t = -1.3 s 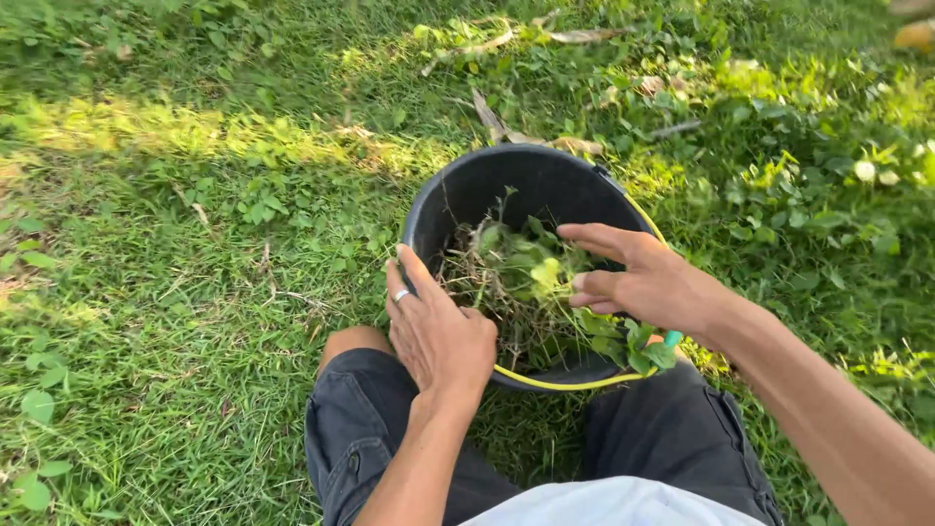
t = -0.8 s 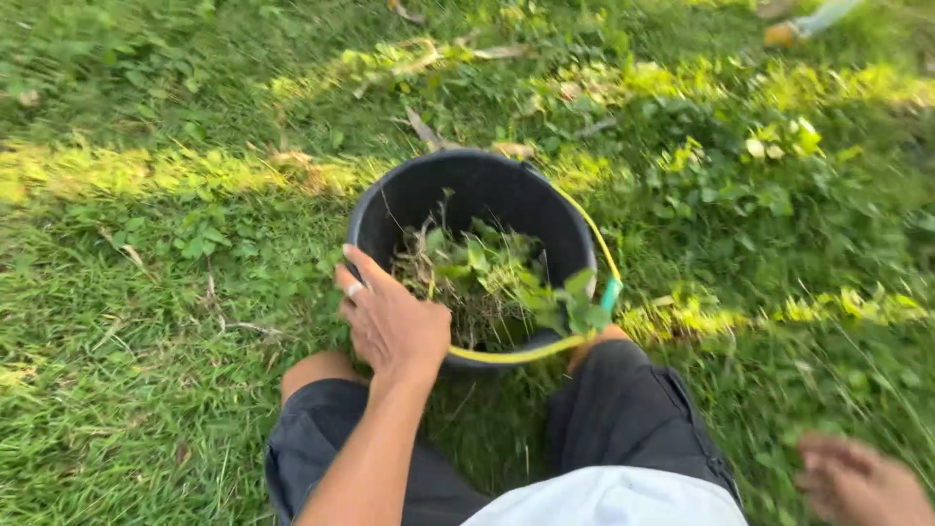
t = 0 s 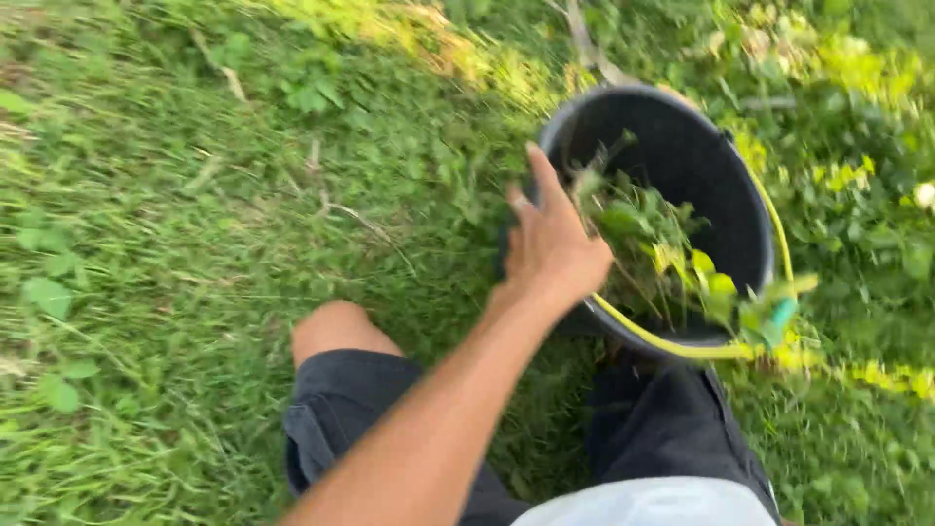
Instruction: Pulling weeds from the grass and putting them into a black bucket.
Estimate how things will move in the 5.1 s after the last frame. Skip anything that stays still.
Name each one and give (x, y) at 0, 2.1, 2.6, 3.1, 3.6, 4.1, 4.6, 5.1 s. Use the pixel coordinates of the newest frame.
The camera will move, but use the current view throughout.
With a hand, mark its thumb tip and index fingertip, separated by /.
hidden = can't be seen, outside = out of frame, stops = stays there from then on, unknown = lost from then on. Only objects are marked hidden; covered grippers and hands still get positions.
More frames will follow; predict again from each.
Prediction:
black bucket with yellow handle: (653, 222) (685, 242) (662, 244) (694, 248) (677, 243) (689, 244) (700, 240) (707, 239)
leafy weed clump with roots: hidden hidden outside (703, 214) (687, 255) hidden hidden hidden
left hand: (592, 253)/(515, 149) (559, 267)/(526, 199) (549, 269)/(514, 195) (601, 274)/(580, 195) (703, 339)/(670, 303) (705, 393)/(731, 351) (698, 359)/(737, 322) (694, 373)/(738, 339)
right hand: (862, 502)/(851, 486) outside outside (703, 233)/(699, 253) (765, 274)/(756, 254) (640, 397)/(658, 397) (725, 383)/(740, 372) (677, 347)/(683, 343)

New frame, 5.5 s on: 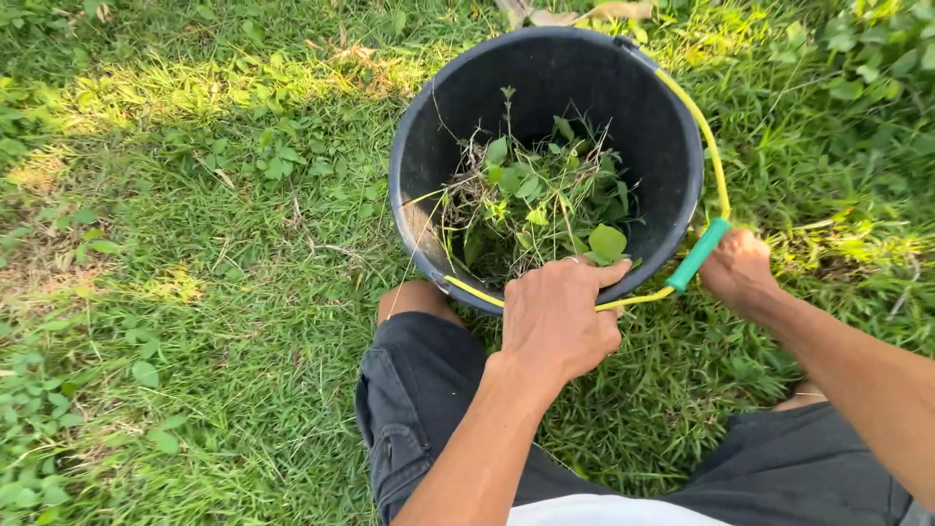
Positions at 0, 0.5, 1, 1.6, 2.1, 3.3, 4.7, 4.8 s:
black bucket with yellow handle: (545, 169) (545, 169) (511, 130) (463, 143) (451, 152) (416, 162) (443, 155) (443, 155)
small bunch of green weeds: hidden (802, 169) (796, 195) (875, 145) (733, 81) (480, 187) hidden hidden
left hand: (613, 313)/(627, 264) (580, 301)/(609, 269) (480, 290)/(491, 278) (474, 288)/(485, 264) (555, 264)/(520, 220) (459, 247)/(449, 241) (614, 363)/(614, 363) (616, 366)/(617, 366)
right hand: (700, 250)/(709, 259) (795, 182)/(817, 196) (771, 207)/(803, 209) (841, 130)/(841, 170) (658, 118)/(653, 116) (480, 219)/(494, 167) (747, 196)/(728, 175) (749, 174)/(729, 138)

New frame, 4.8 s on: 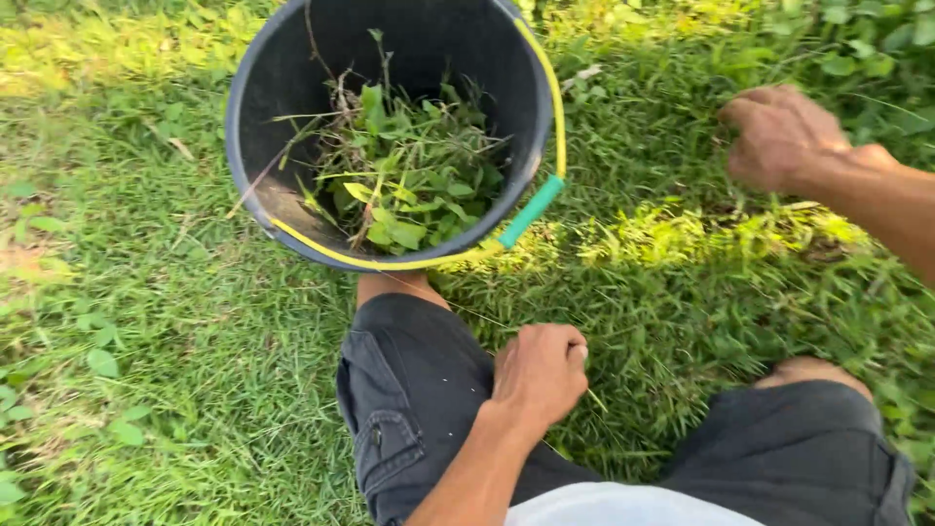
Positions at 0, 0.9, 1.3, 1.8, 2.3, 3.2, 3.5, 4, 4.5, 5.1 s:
small weed sprig: hidden (768, 173) (671, 207) (566, 31) (477, 14) hidden hidden hidden hidden hidden
left hand: (580, 350)/(584, 350) (581, 350)/(584, 349) (572, 342)/(575, 338) (575, 355)/(575, 346) (564, 358)/(565, 344) (579, 352)/(573, 362) (570, 362)/(572, 359) (575, 363)/(570, 365) (581, 367)/(582, 365) (612, 361)/(605, 363)
right hand: (744, 148)/(724, 109) (781, 145)/(774, 154) (664, 257)/(645, 255) (575, 39)/(570, 57) (484, 24)/outside (619, 337)/(608, 329) (638, 318)/(668, 340) (667, 300)/(694, 318) (658, 264)/(670, 255) (655, 247)/(680, 282)

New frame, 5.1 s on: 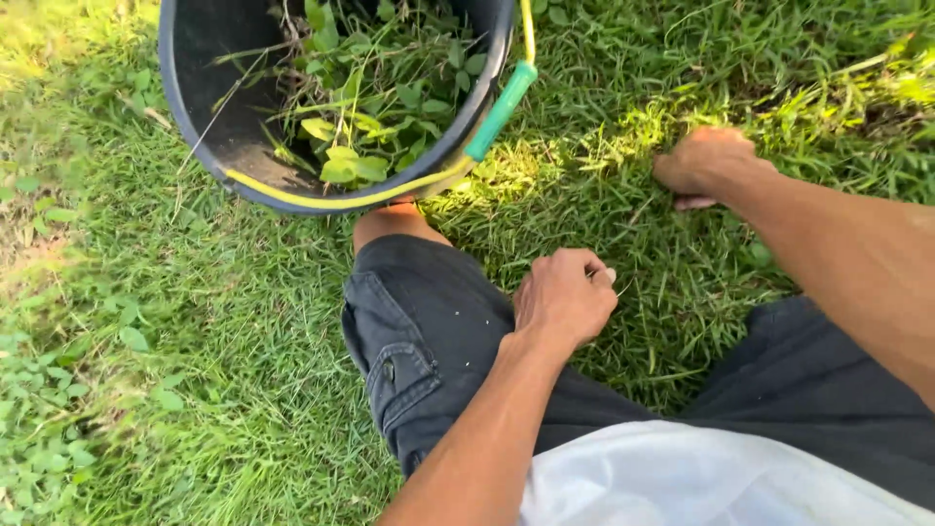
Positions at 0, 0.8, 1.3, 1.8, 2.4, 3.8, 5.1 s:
grass tuft with pale roots: (660, 172) (719, 194) outside outside (365, 68) hidden hidden
left hand: (611, 275)/(605, 279) (605, 267)/(602, 270) (584, 276)/(579, 277) (566, 293)/(565, 294) (562, 294)/(561, 295) (584, 292)/(586, 297) (577, 278)/(584, 282)
right hand: (652, 147)/(684, 181) (739, 186)/(720, 219) (675, 10)/(655, 68) outside (341, 22)/outside (711, 106)/(683, 125) (711, 156)/(699, 146)

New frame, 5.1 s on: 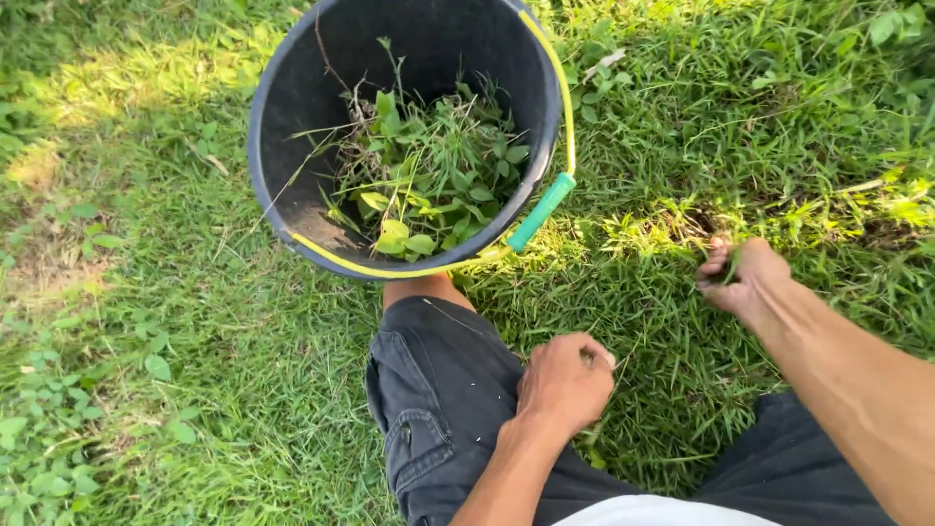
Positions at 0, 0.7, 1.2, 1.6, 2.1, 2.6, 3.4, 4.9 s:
handful of grass with roots: (728, 260) (693, 257) (696, 235) (666, 232) (616, 198) (548, 168) (471, 97) (472, 108)
left hand: (602, 359)/(608, 363) (731, 212)/(708, 214) (729, 205)/(705, 213) (677, 213)/(650, 221) (627, 199)/(624, 205) (542, 167)/(566, 159) (574, 290)/(575, 290) (614, 377)/(597, 361)
right hand: (734, 251)/(723, 241) (707, 228)/(699, 232) (700, 234)/(697, 250) (683, 245)/(675, 260) (630, 229)/(612, 226) (564, 202)/(550, 196) (433, 68)/(444, 90) (668, 293)/(661, 248)

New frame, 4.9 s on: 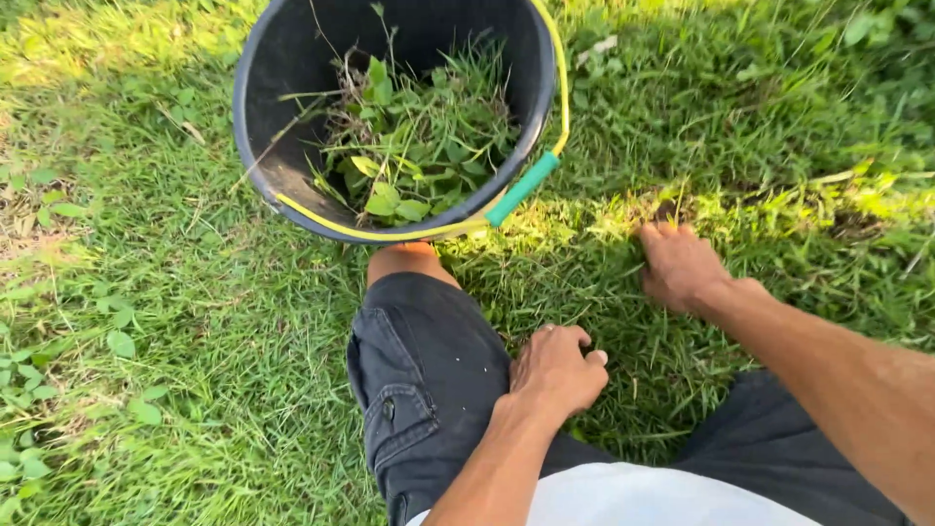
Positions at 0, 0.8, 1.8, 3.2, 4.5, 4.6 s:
bunch of grass blades: hidden (668, 270) (656, 277) (568, 95) (426, 104) (427, 107)
right hand: (651, 280)/(644, 237) (670, 245)/(677, 289) (662, 272)/(662, 288) (562, 45)/(563, 109) (452, 67)/(459, 55) (551, 38)/(558, 7)

